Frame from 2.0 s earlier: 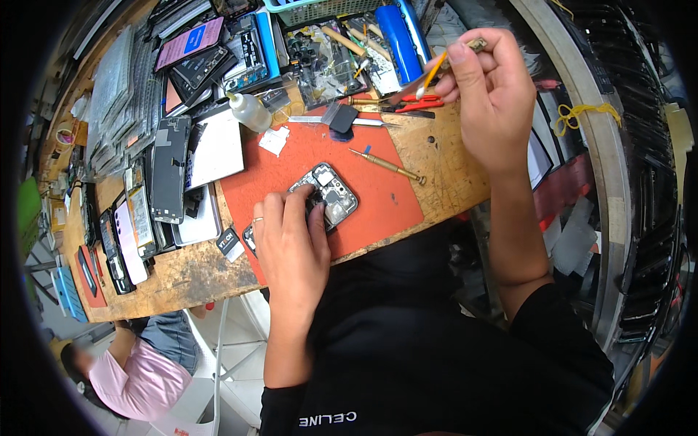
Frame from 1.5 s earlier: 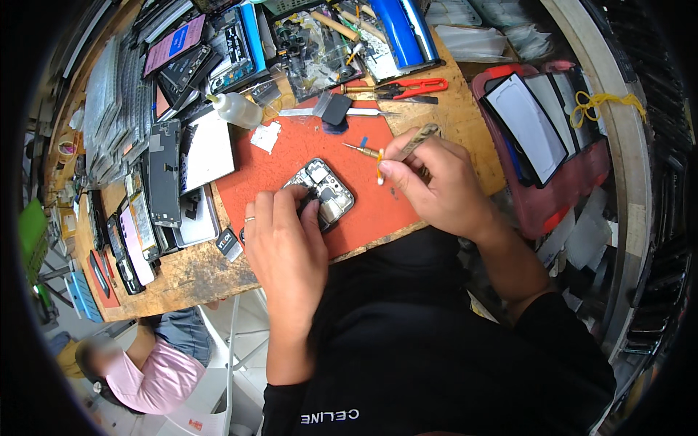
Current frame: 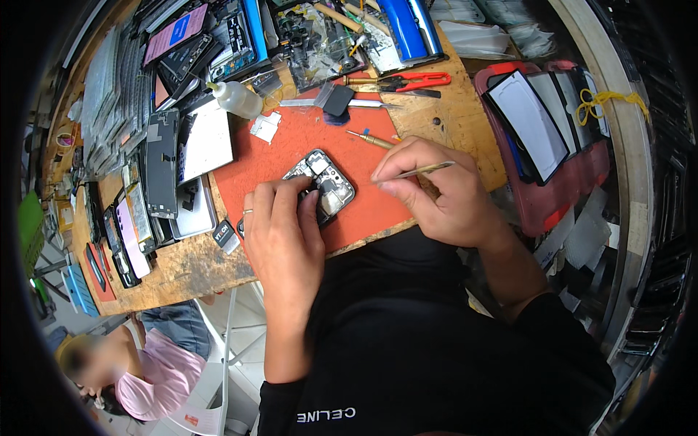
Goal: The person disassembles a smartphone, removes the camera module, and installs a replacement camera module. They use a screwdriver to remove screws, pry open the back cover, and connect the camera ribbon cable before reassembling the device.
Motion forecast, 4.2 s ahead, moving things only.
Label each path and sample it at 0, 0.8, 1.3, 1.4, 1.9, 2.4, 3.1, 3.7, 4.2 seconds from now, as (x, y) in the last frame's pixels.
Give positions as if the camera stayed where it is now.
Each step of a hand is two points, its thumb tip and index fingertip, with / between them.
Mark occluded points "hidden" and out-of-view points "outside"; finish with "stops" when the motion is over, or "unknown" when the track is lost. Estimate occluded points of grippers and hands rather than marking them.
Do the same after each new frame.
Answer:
triple-lens camera module: hidden (268, 207) (305, 209) (307, 210) (308, 212) (309, 205) (320, 76) (303, 70) (318, 81)
flat metal pry tool: (420, 171) (432, 142) (360, 203) (359, 206) (366, 200) (366, 189) (338, 57) hidden hidden
left hand: (308, 196)/(300, 186) (254, 221)/(244, 222) (284, 229)/(266, 219) (284, 228)/(266, 219) (295, 230)/(275, 221) (291, 233)/(274, 222) (234, 249)/(238, 241) (242, 244)/(245, 237) (244, 241)/(246, 235)
right hand: (383, 182)/(385, 174) (406, 161)/(387, 148) (326, 241)/(310, 178) (328, 236)/(313, 184) (332, 229)/(325, 196) (338, 214)/(338, 190) (341, 84)/(354, 63) (306, 62)/(324, 54) (310, 32)/(323, 31)

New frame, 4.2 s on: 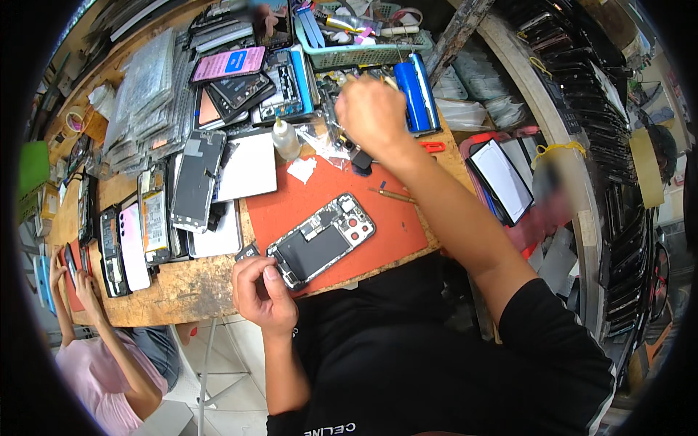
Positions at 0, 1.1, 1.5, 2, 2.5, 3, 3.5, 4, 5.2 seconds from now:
camera module with metal back and ribbon cables: hidden (428, 148) (399, 176) (365, 239) (355, 251) (356, 251) (357, 246) (355, 249) hidden
left hand: (267, 266)/(268, 262) (332, 267)/(303, 210) (325, 277)/(308, 210) (296, 265)/(287, 267) (290, 268)/(287, 264) (317, 269)/(317, 262) (348, 279)/(361, 253) (336, 259)/(339, 243) (348, 271)/(347, 257)
right hand: (340, 97)/(350, 98) (443, 132)/(441, 128) (410, 161)/(412, 157) (357, 222)/(358, 218) (340, 234)/(351, 233) (341, 235)/(347, 223) (392, 247)/(381, 240) (382, 274)/(381, 260) (362, 261)/(359, 245)

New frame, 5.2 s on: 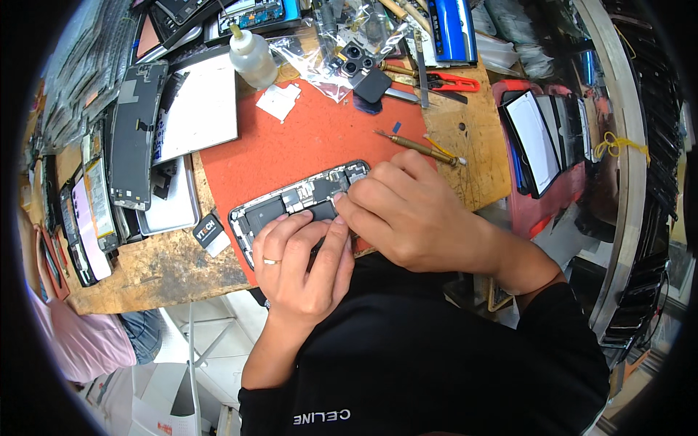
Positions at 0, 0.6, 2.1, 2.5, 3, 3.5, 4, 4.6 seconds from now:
left hand: (341, 240)/(341, 224) (319, 235)/(327, 212) (306, 240)/(321, 214) (309, 238)/(328, 209) (308, 244)/(328, 211) (312, 240)/(325, 209) (280, 233)/(301, 208) (303, 247)/(323, 218)
right hand: (361, 232)/(358, 211) (360, 237)/(356, 223) (354, 238)/(348, 226) (355, 238)/(355, 225) (352, 241)/(348, 227) (352, 237)/(349, 224) (353, 235)/(346, 222) (362, 247)/(358, 236)

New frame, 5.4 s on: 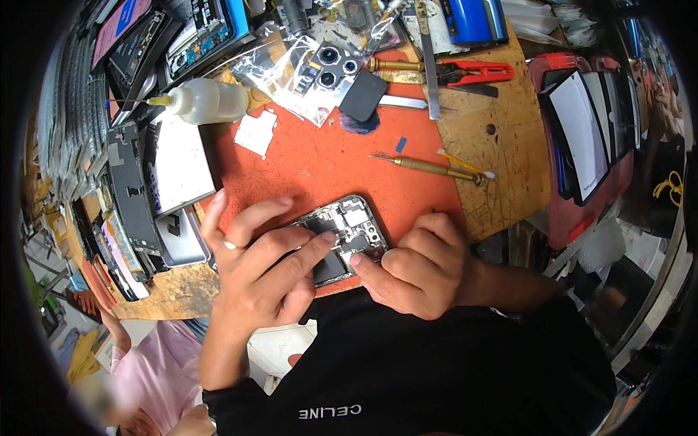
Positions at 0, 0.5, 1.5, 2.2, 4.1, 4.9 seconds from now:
left hand: (312, 268)/(326, 236) (309, 273)/(325, 245) (309, 264)/(325, 228) (202, 263)/(204, 272) (218, 276)/(208, 263) (221, 272)/(200, 258)
right hand: (373, 270)/(362, 258) (370, 271)/(364, 254) (379, 270)/(377, 258) (366, 180)/(358, 168) outside outside

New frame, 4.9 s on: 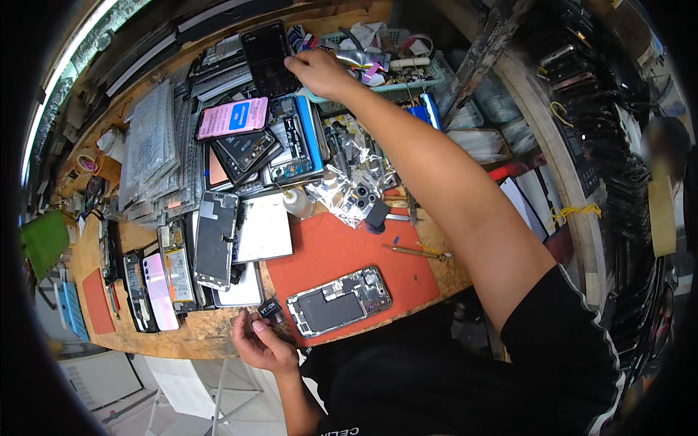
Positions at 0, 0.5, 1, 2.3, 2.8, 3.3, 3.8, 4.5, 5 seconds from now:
camera module with metal back and ribbon cables: (374, 296) (374, 296) (372, 295) (359, 296) stops
left hand: (255, 324)/(239, 311) (268, 316)/(242, 299) (345, 327)/(317, 280) (336, 324)/(308, 290) stops
right hand: (284, 68)/(294, 73) (288, 84)/(298, 76) (282, 64)/(292, 71) (287, 78)/(300, 75) (288, 78)/(300, 76) (284, 68)/(296, 73) (288, 77)/(297, 73) stops

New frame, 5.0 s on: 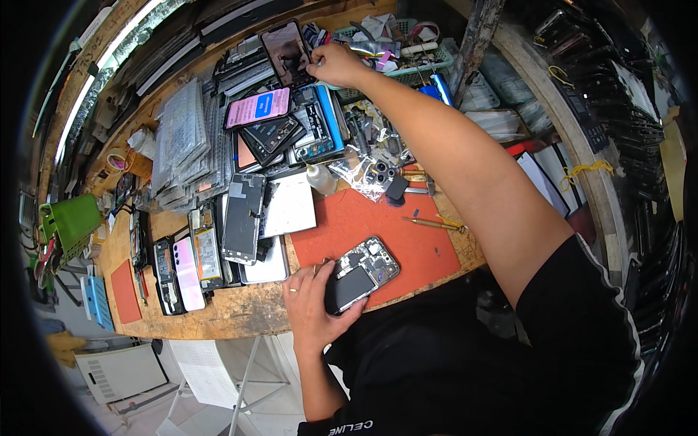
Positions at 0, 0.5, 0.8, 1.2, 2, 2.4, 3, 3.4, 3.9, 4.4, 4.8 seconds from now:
small metal shield plate: hidden hidden hidden hidden (379, 300) (379, 296) (387, 295) (394, 298) (388, 302) (349, 280) (375, 267)
left hand: (359, 300)/(331, 263) (361, 299)/(331, 264) (362, 298)/(332, 262) (295, 291)/(289, 277) (380, 305)/(377, 299) (372, 301)/(366, 289) (359, 292)/(368, 286) (374, 299)/(376, 292) (366, 299)/(363, 284) (339, 283)/(334, 282) (365, 265)/(358, 265)
right hand: (306, 72)/(315, 66) (310, 71)/(318, 69) (311, 65)/(316, 57) (326, 110)/(330, 108) (391, 297)/(388, 290) (395, 298)/(391, 290) (406, 290)/(396, 283) (410, 290)/(402, 283) (410, 299)/(398, 291) (425, 259)/(417, 251) (421, 253)/(418, 247)

